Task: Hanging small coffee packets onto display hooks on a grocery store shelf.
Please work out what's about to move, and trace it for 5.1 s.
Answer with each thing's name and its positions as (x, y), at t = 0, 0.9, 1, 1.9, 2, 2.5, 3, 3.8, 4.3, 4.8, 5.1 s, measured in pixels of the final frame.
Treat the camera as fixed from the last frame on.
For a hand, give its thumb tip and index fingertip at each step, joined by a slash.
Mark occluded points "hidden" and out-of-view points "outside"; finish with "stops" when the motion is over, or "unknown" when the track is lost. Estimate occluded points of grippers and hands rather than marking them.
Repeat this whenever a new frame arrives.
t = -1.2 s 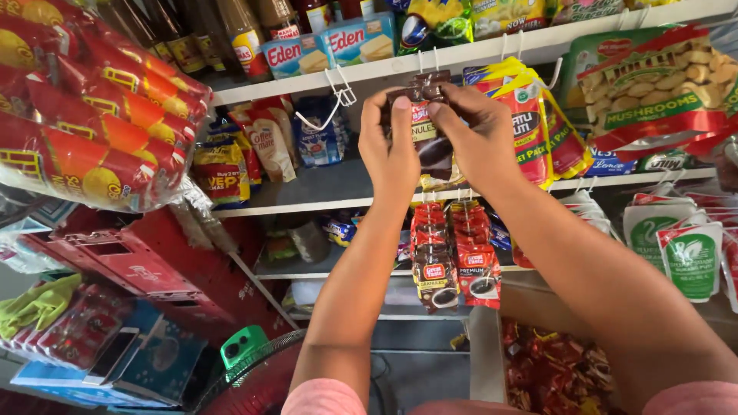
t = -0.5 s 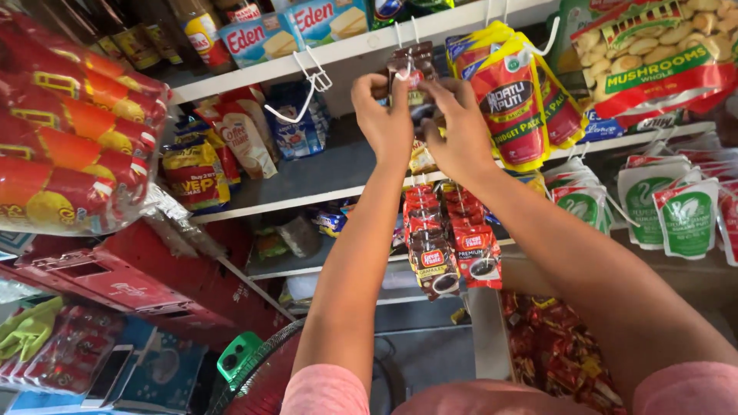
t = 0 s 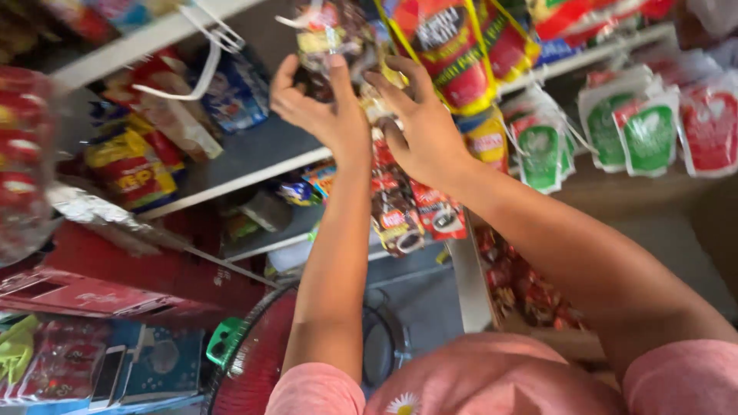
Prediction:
red Great Taste Premium coffee packet: hidden hidden hidden (572, 299) (584, 292) (629, 254) (640, 236) (369, 143) (341, 101) (345, 108) (350, 107)
left hand: (338, 59)/(298, 60) (609, 276)/(607, 269) (591, 284)/(588, 278) (565, 303)/(565, 292) (577, 292)/(574, 279) (625, 258)/(610, 235) (622, 232)/(616, 203) (325, 118)/(318, 82) (293, 50)/(294, 46) (293, 50)/(297, 49) (303, 53)/(305, 49)
right hand: (394, 126)/(371, 74) (626, 286)/(627, 276) (619, 297)/(618, 287) (586, 323)/(588, 309) (590, 311)/(596, 287) (627, 270)/(630, 252) (660, 253)/(674, 236) (377, 114)/(370, 74) (335, 66)/(331, 39) (335, 68)/(326, 47) (347, 68)/(335, 51)

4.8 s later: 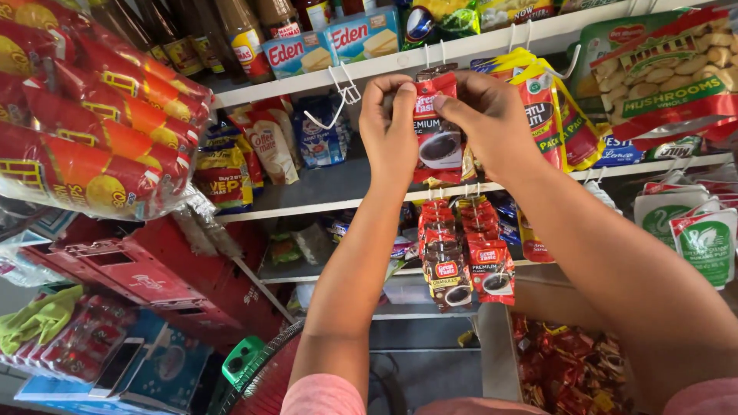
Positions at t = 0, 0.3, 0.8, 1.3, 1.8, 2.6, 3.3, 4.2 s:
dark brown coffee packet: hidden hidden hidden hidden hidden hidden (571, 369) (642, 321)
left hand: (407, 86)/(409, 86) (415, 88)/(417, 86) (426, 87)/(420, 83) (429, 104)/(417, 98) (645, 265)/(655, 262) (574, 374)/(571, 364) (565, 345)/(559, 331) (641, 306)/(634, 294)
right hand: (439, 100)/(433, 86) (447, 102)/(440, 90) (454, 116)/(472, 92) (469, 150)/(467, 113) (636, 257)/(635, 241) (595, 387)/(596, 379) (584, 370)/(583, 360) (651, 316)/(651, 309)

